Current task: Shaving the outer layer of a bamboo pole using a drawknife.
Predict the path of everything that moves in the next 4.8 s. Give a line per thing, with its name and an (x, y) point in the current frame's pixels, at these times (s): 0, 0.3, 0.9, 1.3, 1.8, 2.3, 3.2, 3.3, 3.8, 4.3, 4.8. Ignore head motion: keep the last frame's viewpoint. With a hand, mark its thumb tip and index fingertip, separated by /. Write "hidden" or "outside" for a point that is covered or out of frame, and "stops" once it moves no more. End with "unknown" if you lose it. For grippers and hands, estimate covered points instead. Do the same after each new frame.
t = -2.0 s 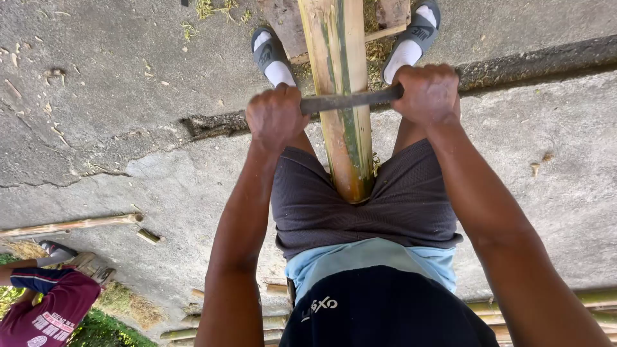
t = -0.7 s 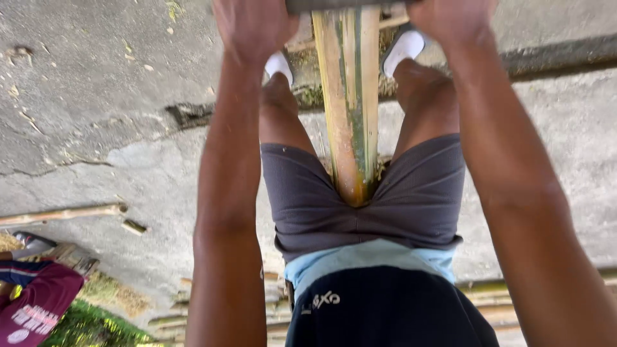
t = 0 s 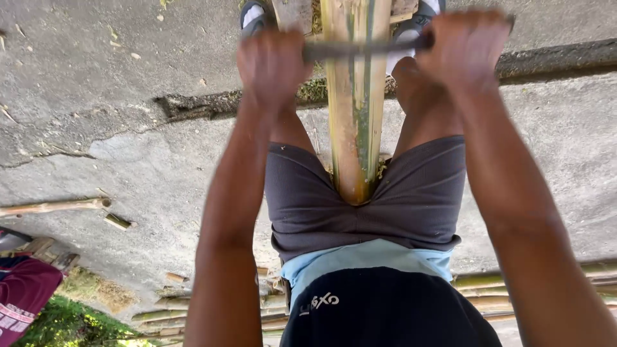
long dark metal blade (drawknife): (364, 48) (366, 18) (372, 84) (378, 18) (378, 109) outside outside (370, 29) (368, 94) (361, 121) (356, 143)
left hand: (307, 45)/(292, 53) (302, 4)/(291, 19) (314, 79)/(305, 93) (311, 19)/(304, 18) (328, 106)/(313, 112) unknown

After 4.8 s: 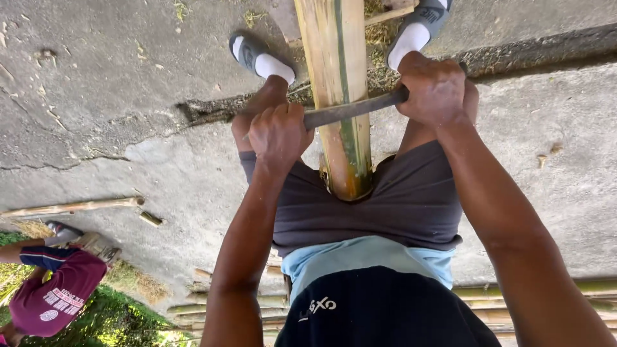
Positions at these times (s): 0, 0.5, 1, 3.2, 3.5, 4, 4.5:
long dark metal blade (drawknife): (353, 109) (352, 61) (348, 54) outside (355, 96) (358, 53) (354, 52)
left hand: (305, 119)/(294, 125) (297, 60)/(284, 68) (290, 55)/(280, 65) outside (303, 99)/(294, 111) (300, 51)/(290, 60) (297, 58)/(283, 58)
right hand: (407, 82)/(413, 93) (413, 34)/(419, 48) (416, 26)/(420, 39) unknown

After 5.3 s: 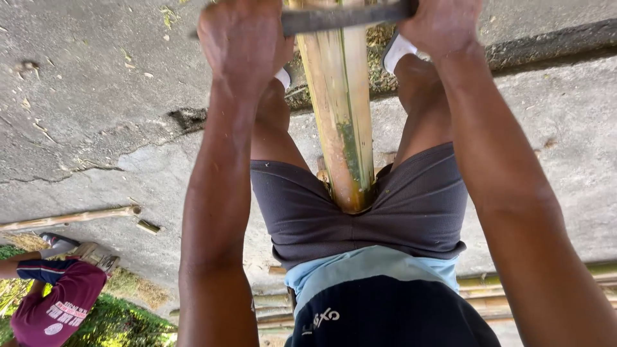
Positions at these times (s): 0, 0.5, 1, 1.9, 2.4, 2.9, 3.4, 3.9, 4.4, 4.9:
long dark metal blade (drawknife): (343, 17) (340, 14) (349, 62) (345, 8) (341, 22) (352, 10) (351, 28) (344, 9) (347, 7) outside
left hand: (275, 28)/(267, 29) (269, 29)/(263, 35) (286, 63)/(275, 75) (270, 21)/(265, 19) (265, 33)/(268, 36) (271, 3)/outside (268, 23)/(267, 28) (269, 20)/(264, 20) (273, 35)/(268, 36) (269, 11)/(266, 25)
right hand: (408, 9)/(416, 20) (405, 18)/(413, 29) (418, 32)/(421, 48) unknown

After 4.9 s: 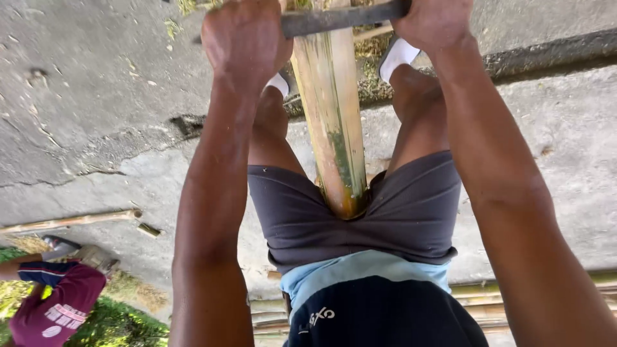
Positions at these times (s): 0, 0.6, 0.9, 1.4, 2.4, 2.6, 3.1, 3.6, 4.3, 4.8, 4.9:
long dark metal blade (drawknife): (341, 17) (338, 20) (352, 26) (363, 23) outside outside outside outside (311, 60) (336, 7) (323, 26)
left hand: (269, 29)/(266, 41) (303, 74)/(308, 33) (389, 146)/(379, 135) (378, 122)/(335, 102) (370, 104)/(320, 103) (374, 105)/(322, 105) stops
right hand: (407, 12)/(409, 15) (396, 29)/(411, 34) (390, 47)/(399, 51) (391, 46)/(403, 47) (407, 35)/(416, 34) (412, 11)/(410, 28) (385, 7)/(400, 21) (374, 29)/(396, 40) (368, 73)/(390, 73) (373, 49)/(395, 54) (373, 53)/(395, 55)

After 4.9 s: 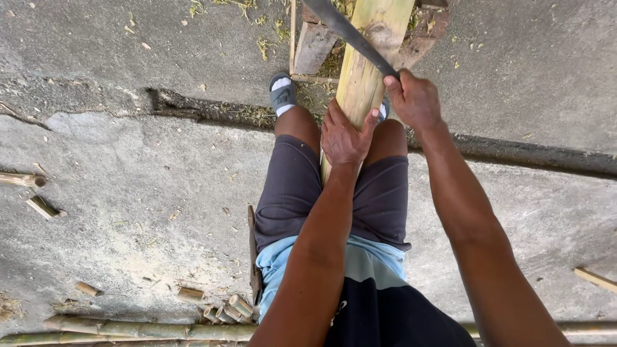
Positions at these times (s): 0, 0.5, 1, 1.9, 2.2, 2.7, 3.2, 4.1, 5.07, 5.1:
long dark metal blade (drawknife): (359, 41) (374, 33) (367, 36) (359, 42) (354, 54) (376, 38) (385, 37) (386, 36) (386, 40) (376, 43)

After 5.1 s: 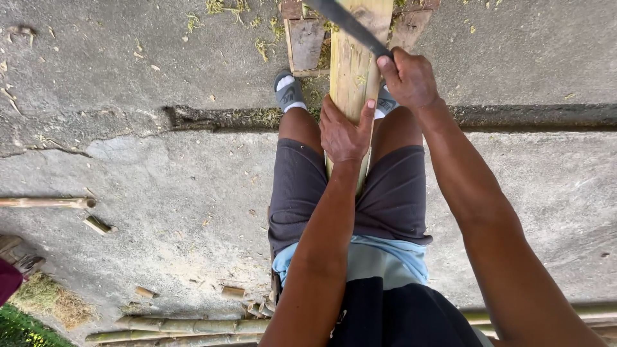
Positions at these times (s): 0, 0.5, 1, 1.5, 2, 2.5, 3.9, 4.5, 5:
long dark metal blade (drawknife): (355, 28) (336, 32) (347, 41) (348, 40) (350, 66) (360, 50) (362, 131) (366, 115) (377, 40)
left hand: (373, 102)/(322, 95) (367, 105)/(322, 98) (337, 37)/(310, 4) (331, 42)/(291, 31) (331, 65)/(291, 63) (349, 53)/(310, 44) (321, 137)/(313, 121) (323, 125)/(311, 124) (323, 54)/(313, 57)
right hand: (380, 55)/(392, 66) (377, 61)/(393, 69) (373, 60)/(396, 69) (373, 62)/(397, 73) (374, 81)/(397, 90) (384, 62)/(403, 69) (400, 142)/(406, 119) (412, 95)/(432, 106) (447, 15)/(469, 34)

